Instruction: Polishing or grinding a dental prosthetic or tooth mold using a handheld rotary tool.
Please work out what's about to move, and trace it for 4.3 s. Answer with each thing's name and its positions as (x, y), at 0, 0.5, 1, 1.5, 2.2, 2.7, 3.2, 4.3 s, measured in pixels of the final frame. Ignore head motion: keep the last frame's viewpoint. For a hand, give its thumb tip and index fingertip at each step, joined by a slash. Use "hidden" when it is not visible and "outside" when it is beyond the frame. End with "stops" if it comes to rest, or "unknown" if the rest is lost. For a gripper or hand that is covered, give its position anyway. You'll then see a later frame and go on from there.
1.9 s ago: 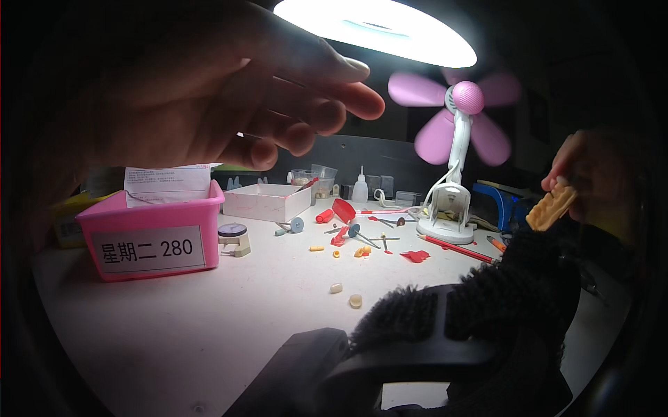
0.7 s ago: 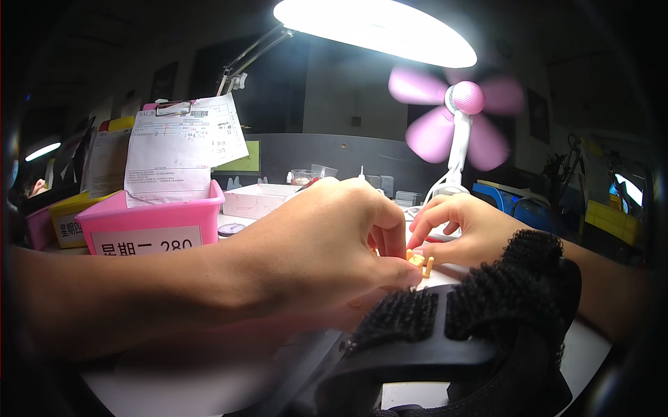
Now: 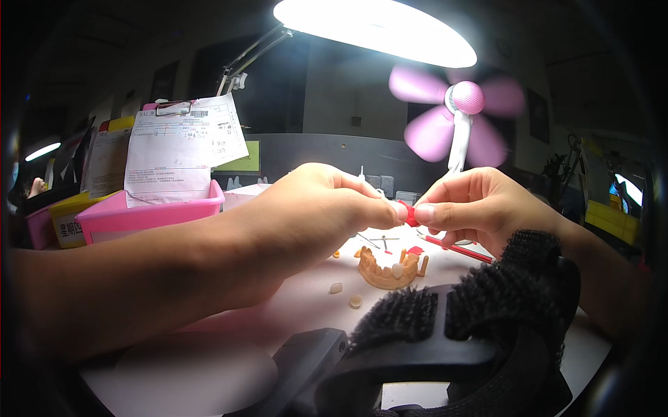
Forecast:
orange dental arch model: (389, 271) (389, 271) (411, 272) (406, 275) hidden hidden hidden hidden
red articulating paper: (410, 215) (410, 207) (415, 249) (415, 255) (412, 252) (420, 251) (411, 254) (414, 252)
left hand: (413, 212)/(392, 230) (417, 210)/(399, 228) (392, 278)/(379, 268) (395, 281)/(386, 267) (409, 278)/(381, 270) (402, 282)/(383, 279) (393, 284)/(370, 274) (398, 276)/(385, 263)
right hand: (422, 219)/(416, 228) (425, 193)/(409, 218) (430, 241)/(426, 248) (426, 245)/(417, 252) (425, 269)/(411, 262) (421, 250)/(413, 256) stops

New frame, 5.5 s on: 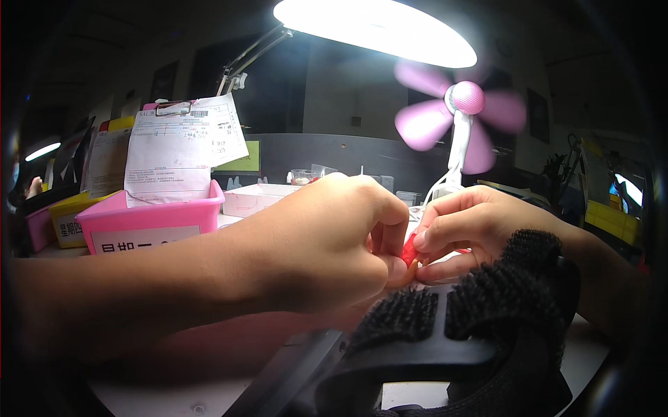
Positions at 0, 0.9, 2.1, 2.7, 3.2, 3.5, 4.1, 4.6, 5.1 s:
orange dental arch model: (409, 273) (407, 270) (394, 265) stops
red articulating paper: (409, 250) (414, 250) (425, 257) stops
black handheld rotary tool: hidden hidden (584, 279) (484, 113) (478, 146) (481, 164) (479, 166) stops
left hand: (387, 270)/(377, 263) (388, 273)/(376, 262) (413, 163)/(408, 164) (406, 169)/(410, 165) (399, 154)/(408, 158) (411, 162)/(419, 164) (410, 165)/(420, 168) (413, 152)/(427, 173) (410, 150)/(425, 173)
right hand: (418, 240)/(420, 252) (423, 234)/(420, 247) (551, 247)/(564, 254) (506, 96)/(489, 117) (487, 118)/(459, 138) (481, 138)/(462, 155) (482, 136)/(465, 161) stops

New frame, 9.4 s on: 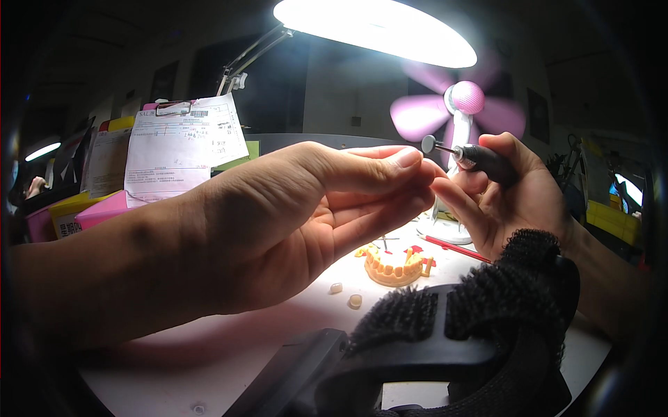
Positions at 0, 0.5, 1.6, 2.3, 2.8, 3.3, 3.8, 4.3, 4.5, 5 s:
orange dental arch model: (395, 269) (395, 269) (406, 271) (396, 193) (396, 193) (410, 200) (419, 178) (418, 175) (419, 175) (410, 213)
small ivory tooth crown: (422, 154) hidden hidden hidden hidden hidden (406, 158) (407, 157) (408, 157) (398, 195)
black handheld rotary tool: (485, 162) (595, 250) hidden hidden hidden hidden hidden hidden hidden hidden
left hand: (411, 146)/(424, 166) (386, 234)/(373, 225) (394, 270)/(386, 256) (404, 160)/(390, 166) (407, 161)/(397, 170) (425, 189)/(393, 166) (426, 193)/(411, 166) (432, 199)/(418, 147) (424, 199)/(416, 145) (403, 240)/(393, 193)
right hand: (486, 133)/(478, 162) (586, 244)/(572, 210) (434, 258)/(422, 239) (420, 191)/(399, 197) (424, 193)/(402, 193) (430, 192)/(408, 191) (442, 183)/(414, 179) (441, 182)/(415, 175) (446, 184)/(419, 174) (433, 205)/(414, 203)

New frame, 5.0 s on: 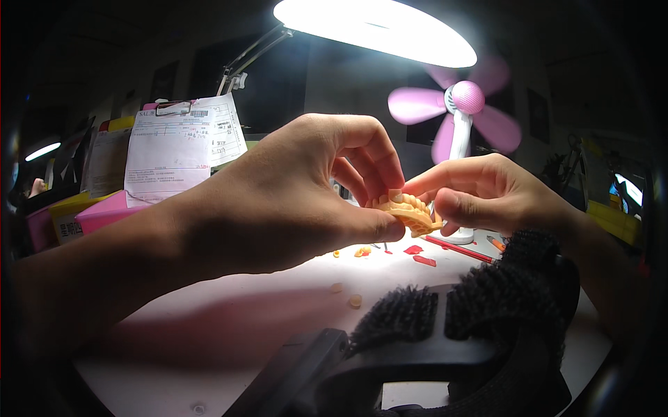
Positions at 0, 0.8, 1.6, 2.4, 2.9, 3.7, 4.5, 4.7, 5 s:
orange dental arch model: (407, 214) (411, 273) (393, 278) (409, 279) (407, 281) (411, 281) hidden hidden hidden
red articulating paper: (425, 261) (420, 229) (416, 228) (407, 257) (406, 261) (410, 262) (411, 271) (411, 266) (412, 266)
left hand: (401, 240)/(391, 194) (408, 284)/(403, 246) (408, 256)/(386, 252) (394, 275)/(377, 259) (389, 273)/(373, 265) (399, 281)/(372, 273) (398, 285)/(371, 274) (401, 281)/(371, 272) (392, 271)/(373, 270)
right hand: (430, 205)/(411, 203) (438, 229)/(439, 239) (423, 225)/(430, 236) (410, 261)/(419, 268) (413, 265)/(412, 268) (422, 262)/(424, 268) (422, 277)/(423, 278) (423, 273)/(425, 274) (423, 272)/(424, 272)

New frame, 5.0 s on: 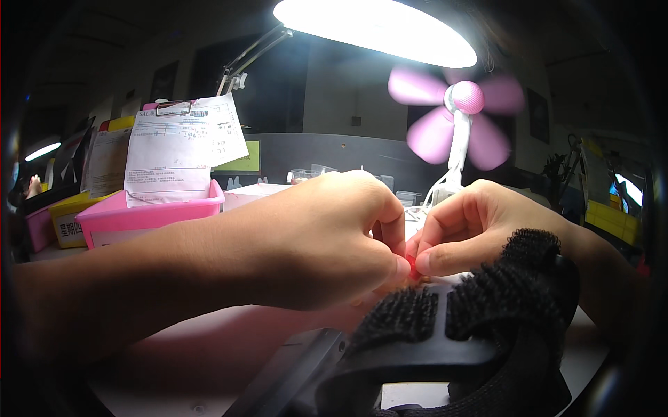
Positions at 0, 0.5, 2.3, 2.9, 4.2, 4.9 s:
left hand: (391, 272)/(372, 271) (393, 286)/(370, 276) (392, 291)/(373, 280) (407, 288)/(376, 270) (393, 271)/(380, 271) (416, 159)/(422, 177)
right hand: (422, 272)/(423, 273) (420, 280)/(420, 279) (418, 277)/(414, 273) (421, 278)/(419, 275) (416, 288)/(414, 275) (433, 216)/(429, 216)

